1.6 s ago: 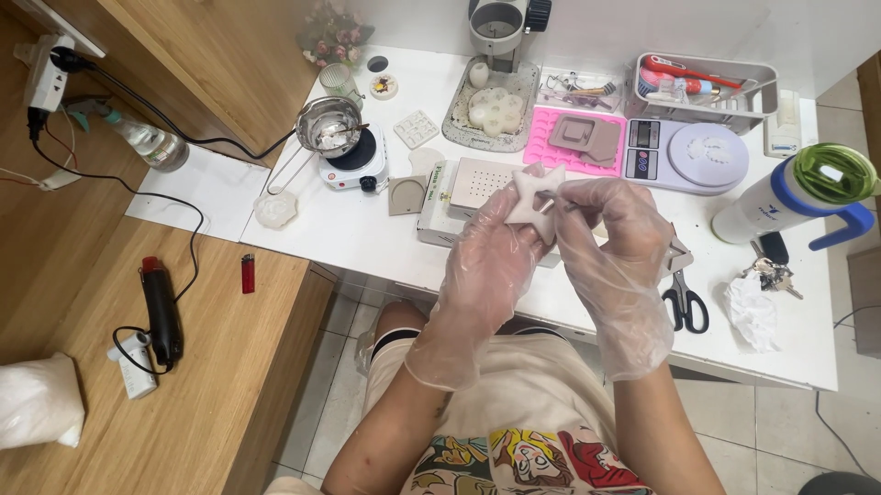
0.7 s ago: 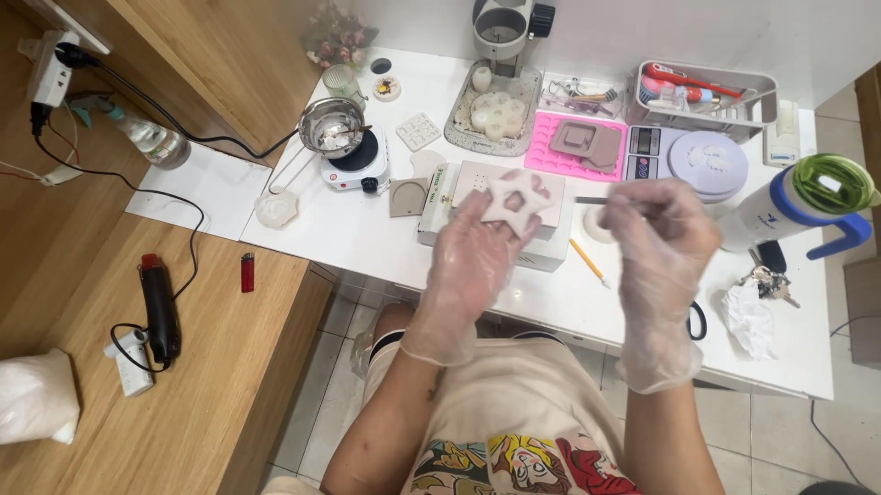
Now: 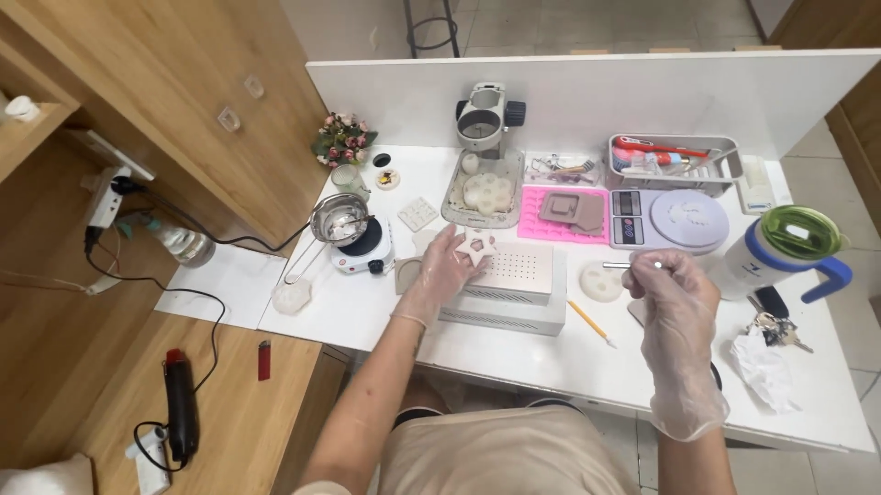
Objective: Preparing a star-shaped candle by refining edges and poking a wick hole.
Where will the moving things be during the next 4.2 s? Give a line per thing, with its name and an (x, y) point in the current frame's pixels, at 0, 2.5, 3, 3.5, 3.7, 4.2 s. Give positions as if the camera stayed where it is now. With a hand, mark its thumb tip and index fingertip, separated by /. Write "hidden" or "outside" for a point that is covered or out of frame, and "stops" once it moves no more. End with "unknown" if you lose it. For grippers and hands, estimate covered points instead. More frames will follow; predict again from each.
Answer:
white star-shaped candle: (476, 247) hidden hidden hidden (500, 244) (500, 244)
thin metal poking tool: (626, 265) hidden hidden (507, 281) (513, 280) (533, 279)

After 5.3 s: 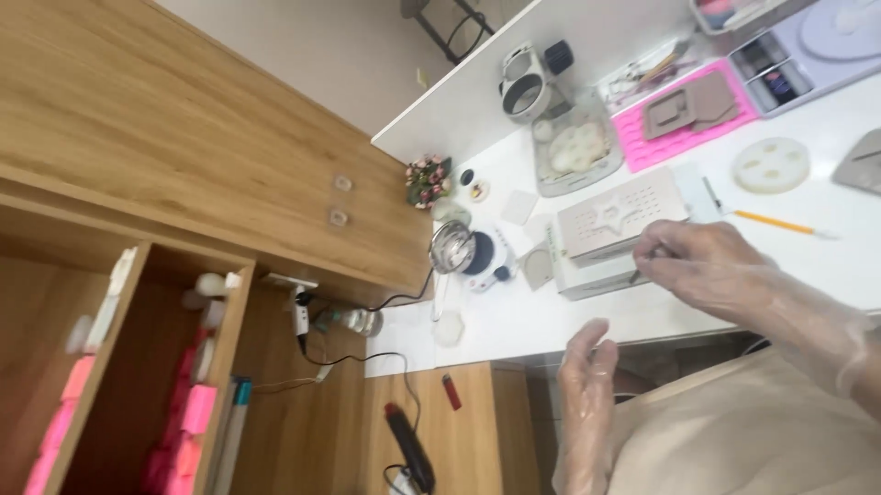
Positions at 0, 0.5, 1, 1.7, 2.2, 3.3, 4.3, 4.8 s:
thin metal poking tool: (641, 268) (775, 170) (791, 152) (809, 130) stops
translucent flower-shaped silicone mold: (578, 147) (578, 147) (578, 147) (578, 147) (578, 147) (590, 141) (578, 153) (530, 175)
left hand: (610, 338)/(605, 323) (633, 299)/(628, 286) (640, 307)/(639, 300) (643, 309)/(643, 305) (594, 293)/(597, 287) (574, 137)/(571, 144) (557, 143)/(566, 145) (499, 189)/(520, 170)
right hand: (640, 264)/(646, 263) (783, 167)/(776, 161) (819, 141)/(814, 150) (829, 176)/(842, 158) (785, 229)/(798, 220) (752, 277)/(781, 287) (744, 272)/(766, 284) (745, 271)/(764, 280)

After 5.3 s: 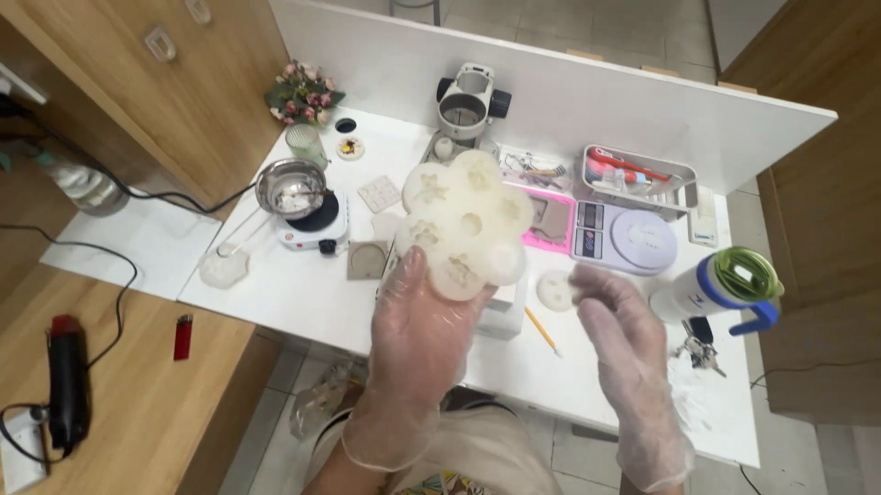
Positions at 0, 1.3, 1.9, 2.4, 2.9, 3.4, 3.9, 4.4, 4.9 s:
translucent flower-shaped silicone mold: (468, 224) (488, 295) (494, 296) (491, 293) (497, 307) (506, 311) (501, 310) (495, 305) (491, 308)
left hand: (416, 247)/(450, 214) (430, 332)/(461, 263) (455, 312)/(475, 262) (448, 308)/(473, 264) (458, 313)/(474, 263) (474, 319)/(489, 265) (477, 313)/(486, 264) (495, 321)/(479, 267) (487, 317)/(482, 274)
right hand: (584, 306)/(578, 277) (575, 328)/(561, 302) (550, 311)/(549, 269) (543, 305)/(545, 268) (538, 313)/(548, 262) (525, 314)/(544, 257) (518, 326)/(543, 249) (511, 321)/(538, 253) (507, 322)/(530, 257)

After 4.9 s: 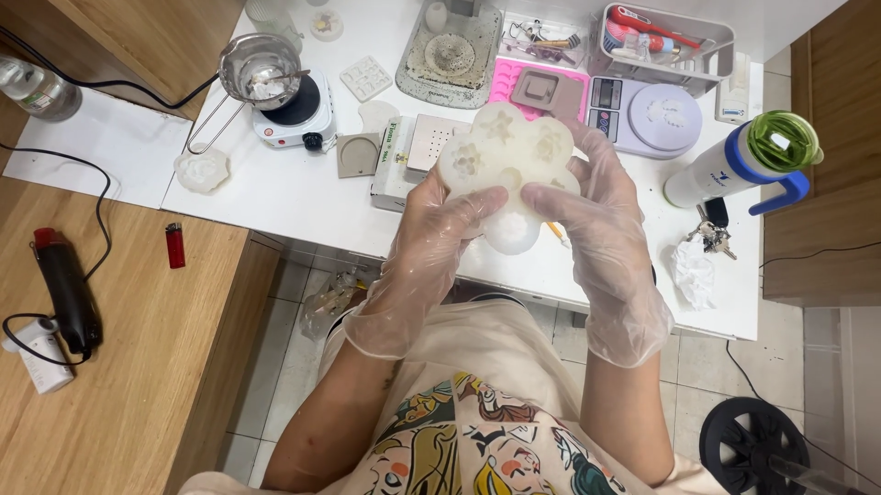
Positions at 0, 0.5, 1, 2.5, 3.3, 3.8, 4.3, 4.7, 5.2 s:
translucent flower-shaped silicone mold: (508, 176) (514, 180) (508, 176) (489, 145) (491, 144) (491, 147) (486, 147) (487, 148) (491, 153)
left hand: (501, 193)/(494, 151) (497, 192)/(492, 151) (498, 193)/(487, 152) (493, 186)/(466, 133) (495, 187)/(467, 134) (486, 192)/(461, 133) (482, 188)/(459, 134) (479, 191)/(455, 132) (486, 192)/(465, 139)
right hand: (525, 194)/(550, 123) (532, 190)/(557, 125) (541, 184)/(554, 129) (514, 218)/(531, 120) (509, 223)/(533, 113) (497, 222)/(529, 117) (533, 206)/(537, 125) (536, 209)/(540, 128) (539, 186)/(535, 134)

